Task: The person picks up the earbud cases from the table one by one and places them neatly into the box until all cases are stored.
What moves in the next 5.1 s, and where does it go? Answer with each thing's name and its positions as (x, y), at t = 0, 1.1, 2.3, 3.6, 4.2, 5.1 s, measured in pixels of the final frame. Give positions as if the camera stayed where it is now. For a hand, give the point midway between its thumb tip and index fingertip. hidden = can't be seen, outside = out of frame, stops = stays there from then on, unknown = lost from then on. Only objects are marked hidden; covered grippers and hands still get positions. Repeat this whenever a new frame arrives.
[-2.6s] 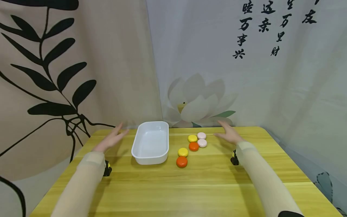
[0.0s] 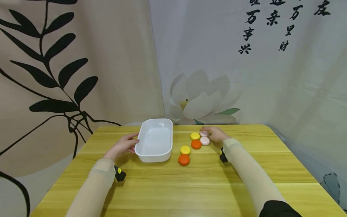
pink round earbud case: (204, 134) (206, 134) (206, 135) (209, 135) (210, 133) (211, 129)
right hand: (202, 133) (202, 134) (202, 134) (204, 134) (206, 132) (207, 128)

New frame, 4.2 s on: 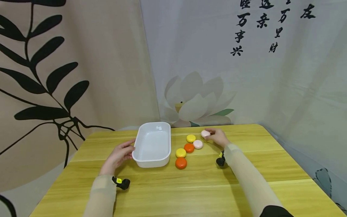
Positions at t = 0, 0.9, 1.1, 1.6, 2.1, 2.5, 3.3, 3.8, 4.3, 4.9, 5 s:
pink round earbud case: (205, 134) (207, 130) (207, 129) (203, 126) (199, 125) (197, 125) (195, 122) (190, 120) (186, 119) (180, 117) (179, 117)
right hand: (201, 133) (203, 129) (203, 128) (200, 126) (195, 125) (194, 124) (191, 122) (187, 120) (182, 118) (176, 117) (176, 116)

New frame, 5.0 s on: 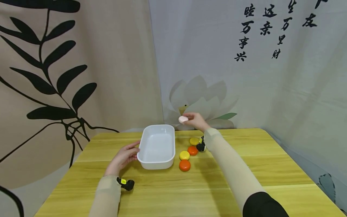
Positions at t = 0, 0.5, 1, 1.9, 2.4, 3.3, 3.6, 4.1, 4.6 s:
pink round earbud case: (183, 119) (180, 120) (177, 120) (170, 121) (166, 122) (163, 121) (162, 121) (160, 121) (158, 123)
right hand: (180, 119) (177, 119) (173, 120) (166, 121) (162, 122) (159, 121) (158, 121) (156, 121) (154, 123)

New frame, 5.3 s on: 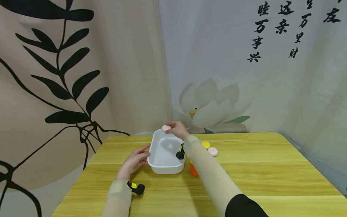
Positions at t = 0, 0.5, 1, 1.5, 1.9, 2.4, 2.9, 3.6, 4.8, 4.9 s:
pink round earbud case: (166, 128) (165, 130) (163, 130) (163, 131) (163, 132) (163, 134) (163, 136) (162, 142) stops
right hand: (162, 128) (161, 130) (159, 130) (159, 131) (159, 132) (159, 134) (160, 136) (160, 138) (197, 131) (200, 133)

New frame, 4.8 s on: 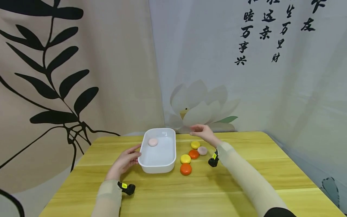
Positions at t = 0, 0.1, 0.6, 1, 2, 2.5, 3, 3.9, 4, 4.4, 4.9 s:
pink round earbud case: (202, 151) (202, 151) (202, 151) (202, 151) (203, 150) (202, 149) (203, 147) (201, 140) (200, 140) (197, 138) (195, 136)
right hand: (187, 130) (190, 133) (196, 144) (197, 146) (197, 150) (197, 148) (197, 145) (195, 139) (194, 139) (192, 138) (190, 135)

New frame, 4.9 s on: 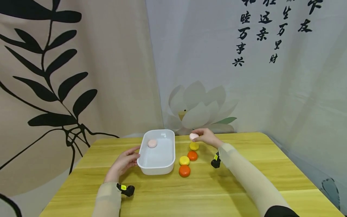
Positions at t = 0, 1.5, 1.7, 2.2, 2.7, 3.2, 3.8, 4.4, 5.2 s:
pink round earbud case: (194, 137) (184, 132) (183, 131) (179, 128) (175, 126) (170, 124) (165, 125) (162, 126) (160, 129)
right hand: (189, 136) (180, 131) (178, 131) (174, 128) (171, 126) (165, 124) (160, 125) (157, 126) (155, 129)

